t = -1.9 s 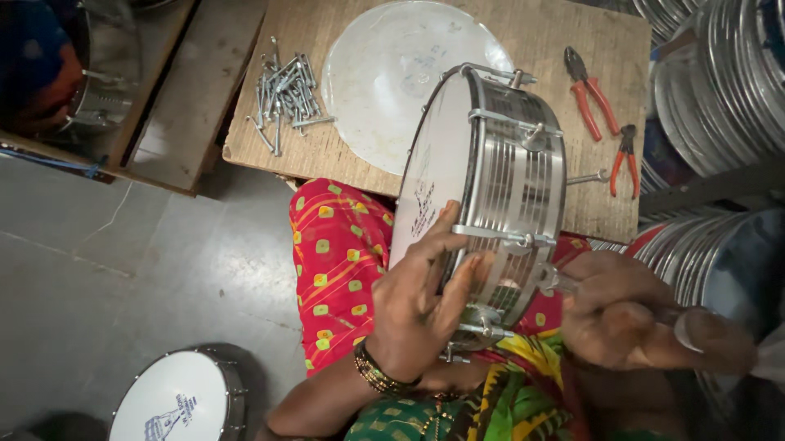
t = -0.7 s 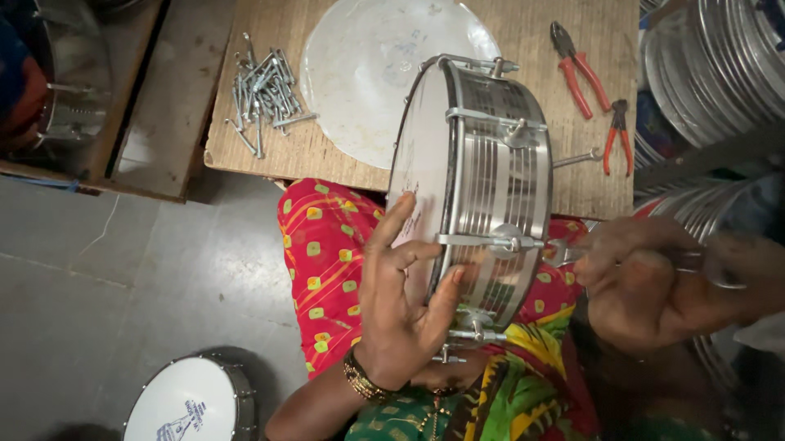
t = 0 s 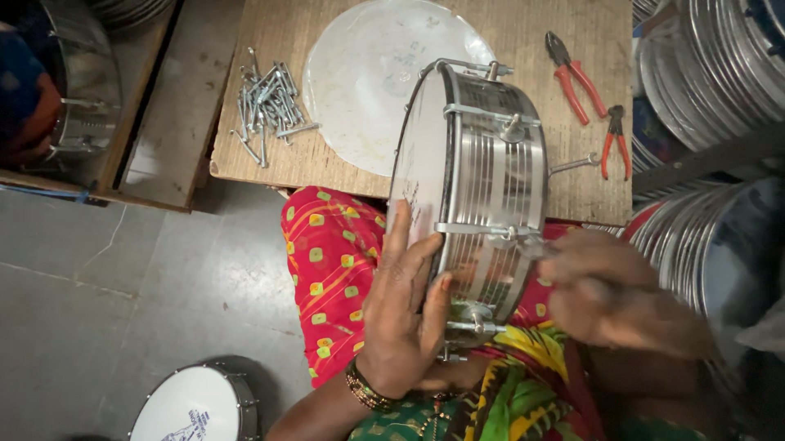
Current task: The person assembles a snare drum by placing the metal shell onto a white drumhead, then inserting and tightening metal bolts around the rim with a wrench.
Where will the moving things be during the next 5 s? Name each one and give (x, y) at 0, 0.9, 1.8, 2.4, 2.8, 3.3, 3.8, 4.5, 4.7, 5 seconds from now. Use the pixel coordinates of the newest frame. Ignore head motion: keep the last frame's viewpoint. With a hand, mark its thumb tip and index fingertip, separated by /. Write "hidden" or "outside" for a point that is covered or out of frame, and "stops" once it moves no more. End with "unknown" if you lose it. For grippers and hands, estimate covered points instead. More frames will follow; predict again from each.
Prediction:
large open-ended steel wrench: (591, 282) (579, 300) (606, 291) (627, 246) (600, 227) (625, 259) (566, 196) (600, 242) (555, 191) (616, 212)
left hand: (441, 274)/(429, 234) (442, 288)/(425, 229) (444, 292)/(425, 232) (441, 291)/(421, 232) (444, 292)/(426, 234) (444, 293)/(424, 233) (448, 295)/(431, 237) (445, 300)/(430, 239) (445, 296)/(429, 237) (441, 293)/(423, 233)
right hand: (632, 296)/(565, 277) (593, 274)/(590, 234) (614, 263)/(568, 270) (620, 251)/(610, 192) (591, 221)/(610, 188) (621, 253)/(669, 223) (567, 165)/(569, 130) (582, 223)/(609, 177) (557, 158)/(551, 131) (614, 192)/(638, 149)

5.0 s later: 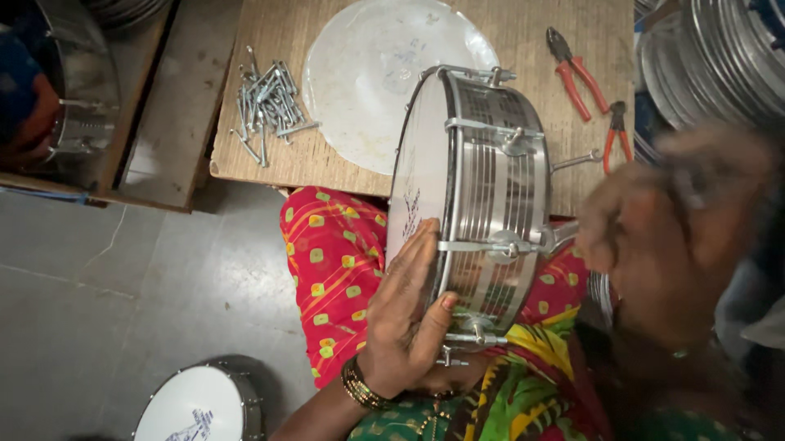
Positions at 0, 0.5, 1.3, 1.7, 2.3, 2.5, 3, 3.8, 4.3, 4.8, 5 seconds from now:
steel snare drum with white head: (467, 205) (467, 208) (468, 198) (471, 200) (489, 256) (490, 242) (485, 208) (427, 230) (422, 229) (455, 187) (463, 185)
large open-ended steel wrench: (619, 212) (561, 296) (588, 216) (582, 183) (695, 177) (679, 169) (617, 137) hidden hidden hidden hidden
left hand: (444, 295)/(425, 235) (446, 304)/(430, 241) (448, 303)/(431, 241) (446, 290)/(429, 230) (516, 212)/(485, 115) (505, 225)/(480, 138) (484, 223)/(472, 128) (390, 229)/(365, 164) (371, 235)/(355, 175) (435, 260)/(391, 197) (441, 251)/(404, 186)
right hand: (617, 191)/(641, 147) (550, 320)/(562, 304) (618, 216)/(632, 166) (583, 150)/(573, 124) (737, 144)/(768, 102) (685, 154)/(726, 112) (653, 110)/(674, 79) (491, 216)/(481, 211) (486, 209)/(473, 220) (491, 149)/(479, 156) (497, 151)/(486, 155)

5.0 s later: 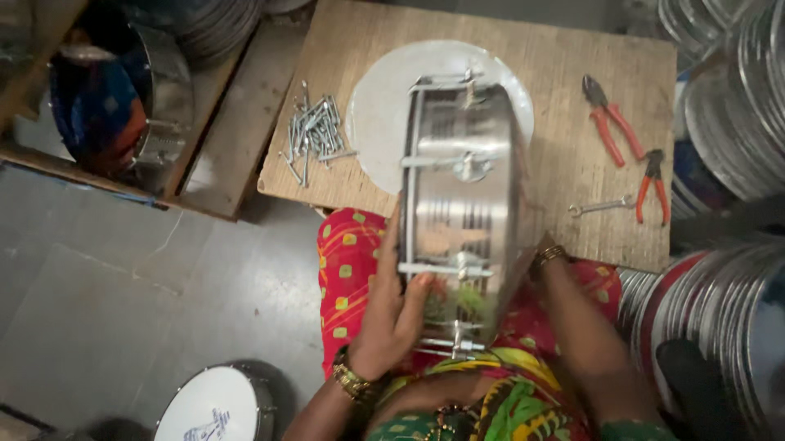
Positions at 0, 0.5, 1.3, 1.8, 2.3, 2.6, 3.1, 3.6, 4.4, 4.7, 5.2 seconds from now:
large open-ended steel wrench: hidden (632, 204) (564, 320) (558, 236) (548, 337) (566, 237) (563, 332) (539, 219) (555, 230) (587, 302) (554, 229)
left hand: (426, 275)/(396, 211) (450, 256)/(436, 194) (466, 264)/(470, 246) (465, 274)/(470, 252) (469, 277)/(476, 256) (479, 276)/(483, 254) (472, 276)/(480, 258) (474, 272)/(479, 254) (476, 278)/(480, 258) (471, 274)/(477, 259) (477, 278)/(483, 260)
right hand: (508, 183)/(498, 187) (644, 189)/(636, 189) (563, 332)/(577, 321) (577, 201)/(584, 183) (543, 363)/(572, 369) (578, 197)/(584, 177) (566, 345)/(606, 345) (546, 175)/(541, 159) (565, 191)/(561, 174) (596, 297)/(633, 274) (558, 191)/(552, 176)

